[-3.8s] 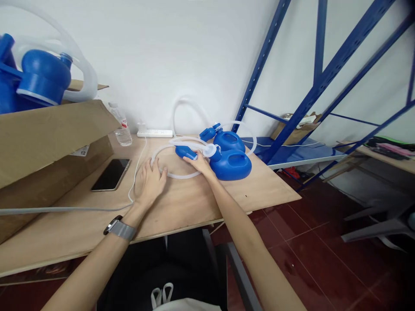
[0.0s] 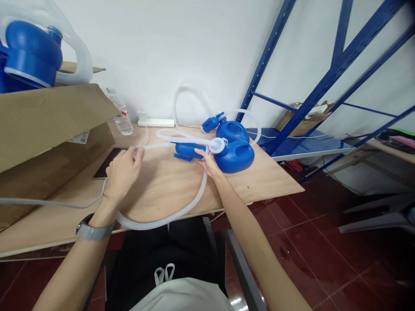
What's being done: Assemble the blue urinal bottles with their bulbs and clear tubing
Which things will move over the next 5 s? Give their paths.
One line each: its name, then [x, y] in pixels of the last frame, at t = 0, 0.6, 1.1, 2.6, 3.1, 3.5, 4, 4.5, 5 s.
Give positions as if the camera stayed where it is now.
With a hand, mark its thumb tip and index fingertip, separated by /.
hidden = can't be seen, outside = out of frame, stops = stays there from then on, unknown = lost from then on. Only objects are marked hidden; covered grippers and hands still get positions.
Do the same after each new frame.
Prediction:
blue bulb with hook and white rim: hidden [188, 155] [187, 155] hidden [185, 156] [185, 157] [185, 159] [200, 175] [199, 176]
clear corrugated tube: [180, 213] [186, 219] [188, 223] [200, 225] [203, 225] [198, 223] [200, 228] [210, 249] [219, 255]
left hand: [142, 150]/[141, 153] [140, 155]/[134, 158] [142, 155]/[136, 157] [156, 154]/[155, 149] [161, 153]/[157, 149] [159, 156]/[156, 153] [163, 153]/[157, 162] [170, 172]/[167, 171] [175, 172]/[168, 181]

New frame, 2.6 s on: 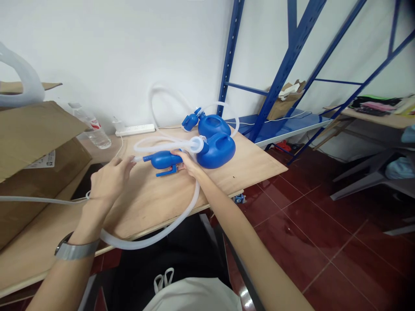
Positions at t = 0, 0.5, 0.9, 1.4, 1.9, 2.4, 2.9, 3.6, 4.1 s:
blue bulb with hook and white rim: hidden [165, 159] [165, 161] [164, 163] [180, 175] [180, 177] [179, 177] [179, 176] [178, 172]
clear corrugated tube: [171, 228] [173, 227] [173, 225] [171, 230] [182, 248] [189, 251] [190, 250] [191, 245] [192, 246]
left hand: [132, 163]/[132, 158] [137, 162]/[134, 158] [136, 165]/[135, 162] [138, 161]/[137, 171] [149, 179]/[148, 179] [153, 178]/[148, 188] [158, 176]/[151, 190] [156, 181]/[154, 182] [160, 180]/[157, 170]

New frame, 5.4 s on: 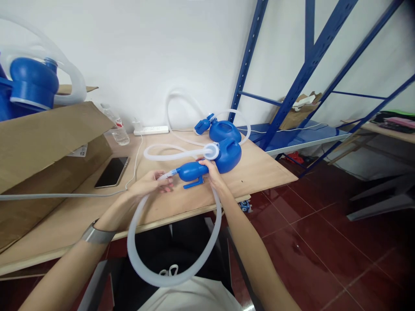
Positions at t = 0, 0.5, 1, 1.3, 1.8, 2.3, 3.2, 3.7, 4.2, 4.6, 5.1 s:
blue bulb with hook and white rim: [191, 172] [192, 172] [191, 171] [191, 173] [189, 172] [187, 171] [186, 171] [187, 169] [187, 170] [189, 170] [181, 169]
clear corrugated tube: [206, 254] [206, 252] [206, 250] [205, 244] [205, 238] [204, 238] [202, 232] [203, 232] [201, 231] [203, 230] [209, 226]
left hand: [177, 182]/[171, 180] [168, 171]/[168, 171] [173, 172]/[170, 173] [173, 176]/[165, 175] [175, 173]/[166, 173] [174, 166]/[169, 167] [172, 168]/[168, 168] [174, 164]/[169, 163] [175, 165]/[172, 162] [178, 164]/[173, 159] [170, 162]/[166, 163]
right hand: [200, 160]/[198, 160] [200, 160]/[198, 161] [201, 160]/[198, 161] [198, 162]/[197, 162] [198, 161]/[197, 162] [194, 161]/[196, 162] [194, 162]/[195, 161] [195, 161]/[197, 158] [193, 164]/[195, 159] [195, 159]/[196, 157] [211, 159]/[207, 166]

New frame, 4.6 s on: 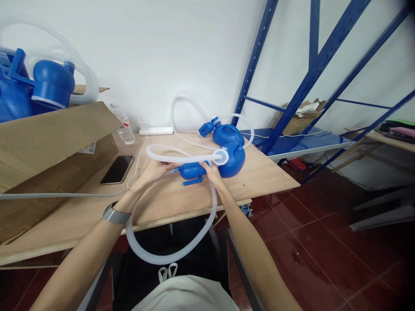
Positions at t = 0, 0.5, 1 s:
blue bulb with hook and white rim: [192, 171] [185, 170] [179, 169]
clear corrugated tube: [204, 231] [210, 227] [204, 216]
left hand: [182, 164]/[178, 160] [174, 163]/[170, 163] [167, 163]/[165, 165]
right hand: [199, 160]/[199, 158] [214, 161]/[210, 168] [203, 141]/[205, 153]

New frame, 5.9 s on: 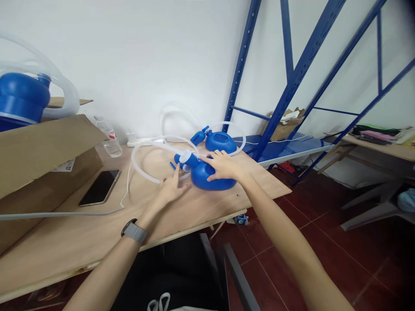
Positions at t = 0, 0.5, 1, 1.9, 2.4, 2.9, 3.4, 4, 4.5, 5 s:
blue bulb with hook and white rim: [185, 161] [173, 154] [163, 135] [163, 135] [163, 135] hidden hidden hidden hidden hidden
blue urinal bottle: [213, 175] [197, 178] [187, 161] [194, 160] [220, 144] [223, 144] [227, 145] stops
blue bulb with hook and white cap: [199, 136] [199, 136] [200, 136] [265, 120] [250, 130] [209, 137] [180, 149] [164, 162] [159, 183] [164, 165]
blue urinal bottle: [221, 143] [221, 143] [221, 144] [297, 149] [276, 157] [231, 160] [204, 161] [198, 150] stops
clear corrugated tube: [169, 108] [169, 108] [169, 108] [206, 148] [176, 137] [182, 161] [165, 189] [167, 187] [172, 196] [172, 208]
left hand: [190, 184]/[180, 163] [181, 163]/[180, 158] [192, 176]/[187, 161] [199, 179]/[189, 157] [211, 159]/[209, 146] [197, 156]/[199, 149] [148, 189]/[143, 187] [157, 184]/[144, 166] [143, 183]/[140, 173] [153, 161]/[152, 165]
right hand: [207, 178]/[199, 157] [184, 162]/[182, 148] [204, 129]/[211, 124] [281, 105]/[292, 106] [266, 112]/[271, 113] [224, 126]/[228, 128] [191, 139]/[197, 141] [174, 150]/[182, 151] [182, 175]/[182, 171] [166, 172]/[162, 151]

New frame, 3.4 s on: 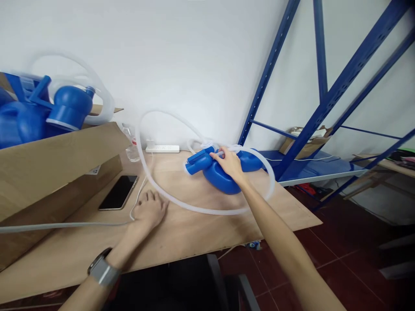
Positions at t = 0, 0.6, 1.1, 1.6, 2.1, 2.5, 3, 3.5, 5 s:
blue bulb with hook and white cap: [200, 162] [186, 176] [180, 199] [183, 178] [189, 176] [188, 179] [192, 175] [191, 173] [188, 176]
blue urinal bottle: [222, 176] [216, 163] stops
clear corrugated tube: [185, 206] [190, 206] [194, 216] [192, 229] stops
left hand: [163, 199]/[157, 196] [175, 197]/[163, 176] [163, 197]/[160, 184] [172, 172]/[169, 175] unknown
right hand: [211, 152]/[217, 154] [196, 164]/[202, 165] [203, 192]/[201, 186] [183, 184]/[181, 162] [194, 180]/[186, 167] [192, 182]/[181, 170] [196, 180]/[187, 165] [190, 179]/[196, 156] [191, 178]/[185, 163]

